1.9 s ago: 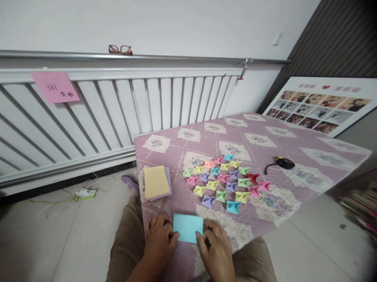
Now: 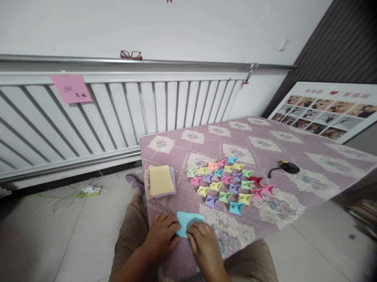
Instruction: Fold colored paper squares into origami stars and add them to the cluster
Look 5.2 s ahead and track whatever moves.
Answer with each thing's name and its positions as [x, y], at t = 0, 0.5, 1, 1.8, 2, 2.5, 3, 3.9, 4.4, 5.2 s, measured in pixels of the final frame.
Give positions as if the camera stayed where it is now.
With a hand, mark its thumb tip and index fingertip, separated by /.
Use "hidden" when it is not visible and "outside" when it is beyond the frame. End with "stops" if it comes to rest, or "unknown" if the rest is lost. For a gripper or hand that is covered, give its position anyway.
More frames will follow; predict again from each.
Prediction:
light blue origami paper: [189, 224] [189, 224] [190, 224] [190, 229] [191, 228] [190, 228] [192, 229] [193, 227] [187, 234] [194, 229]
left hand: [177, 236]/[182, 229] [177, 238]/[181, 231] [178, 230]/[180, 228] [177, 238]/[181, 239] [176, 233]/[178, 235] [180, 229]/[177, 232] [178, 227]/[177, 227] [185, 240]/[188, 234] [178, 219]/[184, 214] [186, 237]/[189, 240]
right hand: [190, 234]/[187, 232] [190, 234]/[186, 230] [191, 237]/[187, 230] [195, 243]/[189, 243] [194, 241]/[192, 242] [194, 235]/[195, 240] [198, 250]/[192, 242] [195, 238]/[193, 241] [195, 231]/[194, 239] [202, 232]/[201, 232]

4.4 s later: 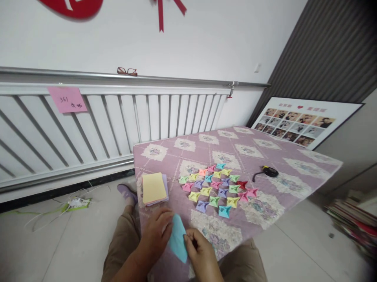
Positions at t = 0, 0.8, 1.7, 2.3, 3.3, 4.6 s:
light blue origami paper: [178, 238] [185, 234] [184, 231] [183, 232] [183, 231] [185, 234]
left hand: [170, 223]/[175, 218] [177, 243]/[181, 245] [173, 238]/[174, 240] [172, 236]/[173, 238] [185, 257]/[191, 243] [186, 256]/[187, 248]
right hand: [185, 235]/[185, 243] [193, 235]/[192, 235] [189, 240]/[191, 249] [189, 241]/[191, 246] [189, 229]/[185, 213] [194, 226]/[190, 224]

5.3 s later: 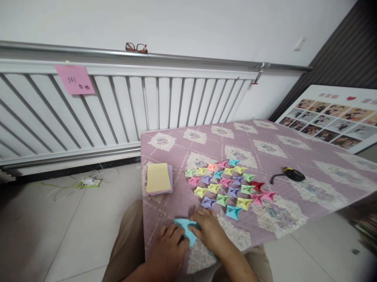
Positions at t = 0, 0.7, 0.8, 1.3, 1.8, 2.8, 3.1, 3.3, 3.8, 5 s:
left hand: [186, 247]/[189, 241] [180, 225]/[180, 227] [180, 227]/[179, 230] [182, 235]/[185, 230] [176, 230]/[175, 232] [178, 230]/[180, 228] unknown
right hand: [193, 226]/[191, 224] [193, 225]/[192, 227] [196, 225]/[195, 229] [200, 235]/[190, 227] [199, 230]/[196, 230] [199, 228]/[199, 227] [198, 229]/[199, 230] [198, 229]/[195, 229] [192, 229]/[191, 232] [189, 237]/[193, 241]

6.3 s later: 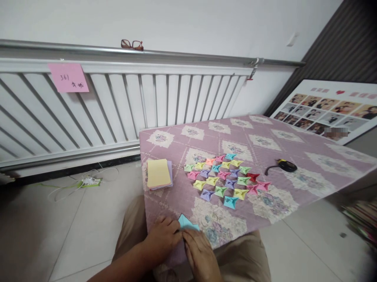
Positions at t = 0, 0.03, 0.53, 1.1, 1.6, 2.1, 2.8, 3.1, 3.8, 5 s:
light blue origami paper: [186, 224] [186, 224] [181, 226] [182, 224] [184, 224] [184, 220] [188, 234] [188, 232] [188, 227] [187, 228]
left hand: [179, 238]/[181, 235] [179, 239]/[181, 234] [166, 236]/[171, 232] [177, 235]/[177, 230] [176, 227]/[176, 229] unknown
right hand: [191, 243]/[182, 233] [191, 244]/[182, 234] [191, 239]/[185, 229] [190, 231]/[187, 230] [190, 231]/[187, 230] [189, 221]/[192, 232] [192, 223]/[194, 233] [196, 221]/[195, 230] [201, 227]/[205, 228] [197, 233]/[194, 241]

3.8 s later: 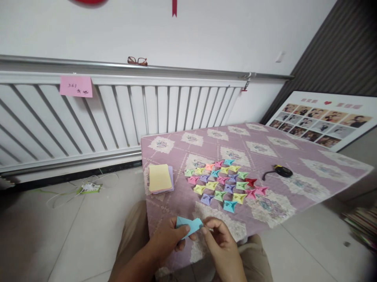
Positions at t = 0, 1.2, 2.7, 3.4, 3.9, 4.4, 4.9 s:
light blue origami paper: [189, 227] [188, 228] [189, 230] [186, 234] [187, 238] [188, 243] [188, 234]
left hand: [192, 224]/[192, 230] [190, 217]/[192, 233] [190, 231]/[189, 233] [185, 236]/[188, 238] [185, 243]/[189, 241] [190, 246]/[191, 248] [187, 237]/[189, 236]
right hand: [201, 226]/[205, 229] [197, 232]/[195, 240] [202, 222]/[199, 234] [192, 234]/[197, 245] [193, 236]/[195, 246] [192, 240]/[195, 250] [193, 233]/[198, 246]

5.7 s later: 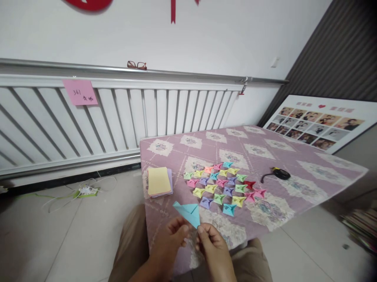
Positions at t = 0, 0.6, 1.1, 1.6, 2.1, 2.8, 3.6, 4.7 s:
light blue origami paper: [189, 214] [187, 219] [193, 227] [197, 234] [195, 236] [194, 235] [195, 231] [194, 229]
left hand: [187, 225]/[186, 224] [189, 220]/[188, 225] [194, 231]/[195, 235] [194, 232]/[192, 233] [191, 226]/[188, 231] [195, 233]/[192, 236] [192, 232]/[191, 235] [191, 232]/[193, 236]
right hand: [199, 225]/[199, 235] [188, 237]/[189, 249] [195, 229]/[194, 220] [193, 226]/[193, 235] [195, 229]/[194, 228] [195, 229]/[193, 230] [192, 229]/[191, 231] [191, 229]/[190, 234]

